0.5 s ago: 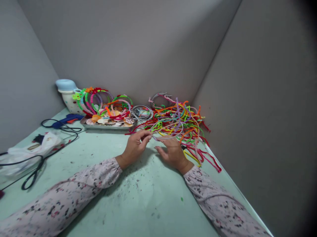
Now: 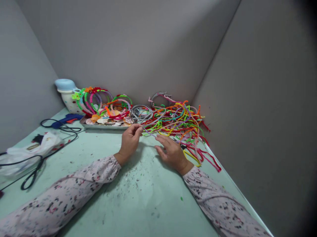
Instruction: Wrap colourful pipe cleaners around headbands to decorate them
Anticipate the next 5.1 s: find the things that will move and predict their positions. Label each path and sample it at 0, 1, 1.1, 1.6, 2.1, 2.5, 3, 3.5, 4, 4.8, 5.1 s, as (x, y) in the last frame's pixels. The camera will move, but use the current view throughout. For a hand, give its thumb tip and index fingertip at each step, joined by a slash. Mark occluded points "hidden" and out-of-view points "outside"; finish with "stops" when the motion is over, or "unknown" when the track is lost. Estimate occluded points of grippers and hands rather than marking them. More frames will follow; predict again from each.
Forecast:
purple pipe cleaner: (158, 119) (182, 172) (182, 164) (187, 175) (187, 175) (186, 170) (180, 165) (183, 170) (181, 167) (177, 151) (176, 143)
thin silver headband: (161, 132) (165, 136) stops
left hand: (142, 128)/(143, 128) (155, 138)/(155, 138) (156, 139)/(156, 140) (157, 142)/(157, 145) (156, 143)/(156, 148) (156, 145)/(153, 152) (154, 147)/(151, 154) (156, 146)/(157, 146) (155, 143)/(155, 142) stops
right hand: (158, 147)/(155, 138) (162, 143)/(160, 138) (161, 143)/(160, 140) (163, 139)/(162, 141) (162, 141)/(161, 143) (161, 142)/(160, 144) (160, 144)/(159, 145) (163, 140)/(161, 141) stops

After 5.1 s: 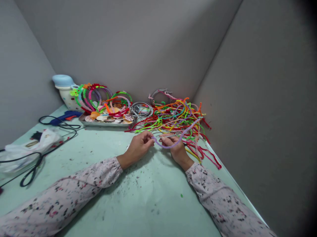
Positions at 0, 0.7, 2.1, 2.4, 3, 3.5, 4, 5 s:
purple pipe cleaner: (177, 142) (173, 126) (165, 123) (163, 124) (162, 123) (157, 122) stops

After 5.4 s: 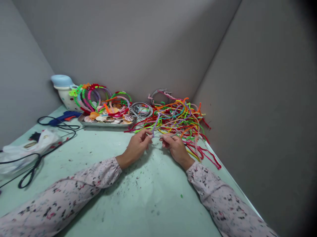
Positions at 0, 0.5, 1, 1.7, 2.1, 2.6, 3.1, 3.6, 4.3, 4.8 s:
purple pipe cleaner: (157, 122) (157, 121) (159, 122) (160, 122) (160, 123) (157, 122) (152, 123) stops

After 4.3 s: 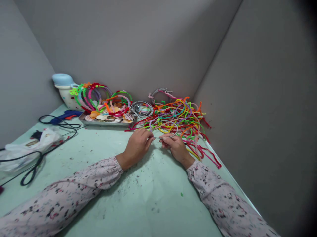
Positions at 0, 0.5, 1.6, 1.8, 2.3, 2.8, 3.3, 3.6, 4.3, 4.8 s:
purple pipe cleaner: (151, 123) (153, 124) (154, 126) (154, 126) (155, 127) (157, 126) (162, 124) (161, 130) (168, 122) (170, 117)
thin silver headband: (165, 131) (165, 132) (166, 132) (166, 132) (169, 133) (171, 134) (173, 130) (176, 137) (174, 130) (164, 125)
left hand: (153, 138)/(152, 138) (153, 139)/(153, 141) (154, 141)/(155, 142) (154, 141)/(157, 142) (155, 139)/(157, 141) (155, 139)/(157, 139) (154, 138)/(156, 138) (157, 142)/(159, 142) (155, 137)/(156, 138) (147, 130)/(147, 130)
right hand: (163, 137)/(160, 138) (163, 139)/(160, 140) (164, 138)/(161, 141) (165, 136)/(162, 138) (157, 145)/(155, 136) (157, 145)/(154, 138) (159, 144)/(156, 137) (162, 142)/(158, 132) (159, 144)/(156, 135) (159, 141)/(159, 134)

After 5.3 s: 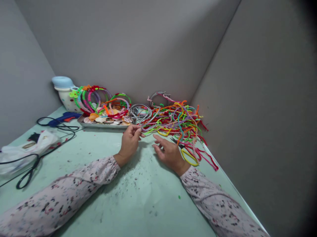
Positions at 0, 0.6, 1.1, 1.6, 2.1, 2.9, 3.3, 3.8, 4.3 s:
purple pipe cleaner: (158, 113) (167, 142) (165, 170) (177, 172) (180, 174) (181, 176) (181, 177) (179, 174) (179, 173)
thin silver headband: (159, 125) (163, 129) (164, 134) stops
left hand: (142, 128)/(141, 129) (152, 136)/(151, 136) (153, 136)/(152, 137) (154, 140)/(154, 141) (153, 138)/(154, 141) (154, 141)/(151, 150) (154, 141)/(151, 149) (152, 143)/(155, 141) (153, 141)/(154, 140)
right hand: (155, 147)/(153, 137) (158, 143)/(156, 137) (162, 142)/(157, 135) (160, 141)/(160, 138) (161, 141)/(162, 139) (161, 142)/(160, 141) (161, 142)/(159, 140) (163, 140)/(162, 138) (162, 140)/(161, 139)

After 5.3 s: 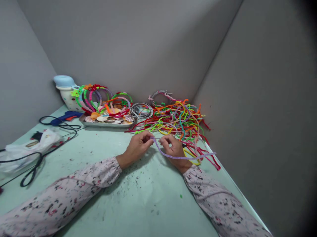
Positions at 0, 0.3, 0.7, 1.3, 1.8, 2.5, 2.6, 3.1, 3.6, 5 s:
purple pipe cleaner: (178, 157) (178, 152) (178, 146) (177, 146) (174, 136) (173, 134) (172, 133) (169, 130) (167, 129) (170, 131)

